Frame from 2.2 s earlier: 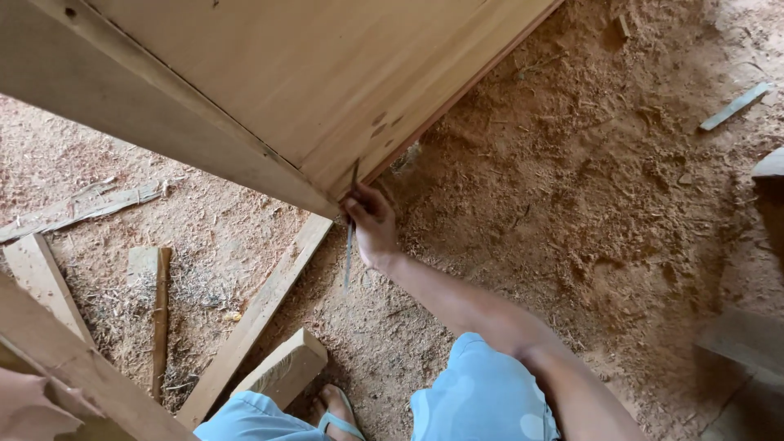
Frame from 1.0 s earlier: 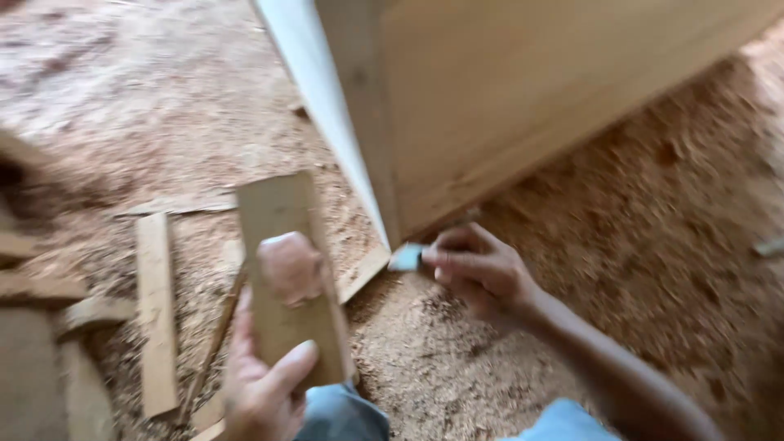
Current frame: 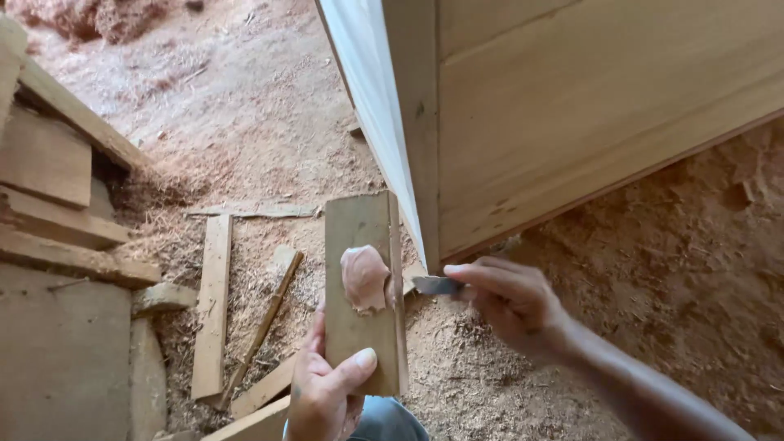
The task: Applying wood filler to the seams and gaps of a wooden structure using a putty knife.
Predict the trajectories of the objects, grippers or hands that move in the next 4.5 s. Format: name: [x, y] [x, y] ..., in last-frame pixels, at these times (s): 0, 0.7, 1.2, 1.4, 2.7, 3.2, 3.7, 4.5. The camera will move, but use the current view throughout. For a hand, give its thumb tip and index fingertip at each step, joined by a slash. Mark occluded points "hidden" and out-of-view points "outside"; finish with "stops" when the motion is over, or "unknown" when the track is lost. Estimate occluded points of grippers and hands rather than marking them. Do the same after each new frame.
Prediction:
thin metal putty blade: [478, 288] [523, 265] [522, 273] [517, 286] [497, 240] [496, 236] [484, 247] [463, 247]
wooden block with pink filler: [364, 292] [359, 288] [367, 293] [368, 293] hidden hidden hidden [295, 272]
left hand: [367, 354]/[351, 288] [376, 350]/[328, 283] stops
right hand: [470, 293]/[450, 276] [489, 278]/[459, 268] [465, 286]/[448, 274] [457, 311]/[440, 298] [490, 244]/[491, 224] [485, 239]/[487, 219] [475, 249]/[473, 229] [454, 250]/[456, 229]

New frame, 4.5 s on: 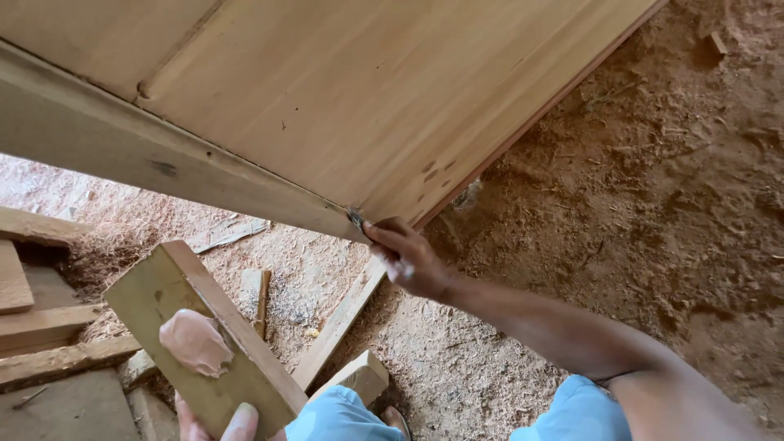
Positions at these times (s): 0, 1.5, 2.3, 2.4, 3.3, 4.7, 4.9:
thin metal putty blade: [380, 243] [396, 232] [405, 233] [394, 231] [385, 239] [419, 238] [405, 226]
right hand: [373, 247]/[362, 229] [385, 238]/[375, 226] [384, 237]/[372, 221] [380, 236]/[369, 216] [374, 238]/[361, 224] [393, 232]/[392, 216] [385, 223]/[387, 206]

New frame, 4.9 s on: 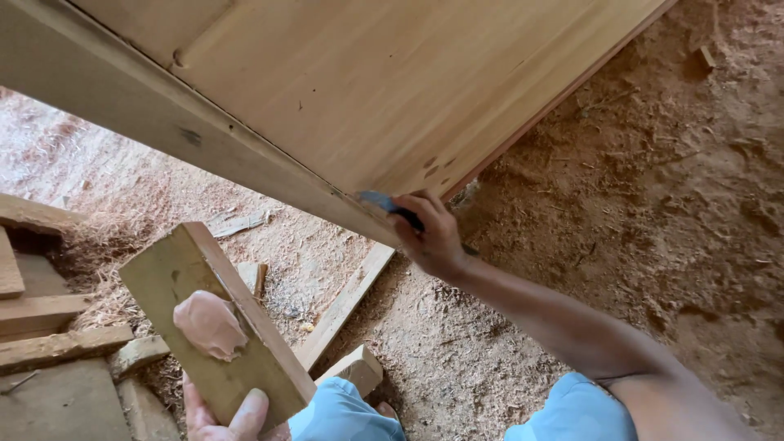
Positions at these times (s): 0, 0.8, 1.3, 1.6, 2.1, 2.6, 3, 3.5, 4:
thin metal putty blade: [414, 220] [421, 216] [432, 219] [426, 216] [430, 194] [426, 194] [428, 196] [405, 243] [383, 264]
wooden block with pink filler: [216, 327] [216, 328] [217, 330] [212, 329] [224, 321] [216, 316] [215, 323] [239, 307] [262, 292]
left hand: [259, 394]/[213, 346] [259, 397]/[212, 348] [257, 394]/[211, 351] [253, 394]/[207, 351] [263, 385]/[214, 338] [260, 378]/[217, 341] [257, 383]/[208, 339] unknown
right hand: [394, 217]/[397, 200] [403, 214]/[399, 197] [407, 214]/[394, 205] [398, 213]/[386, 199] [413, 190]/[402, 170] [403, 185]/[390, 169] [402, 188]/[390, 173] [383, 233]/[364, 229] [365, 284]/[346, 274]

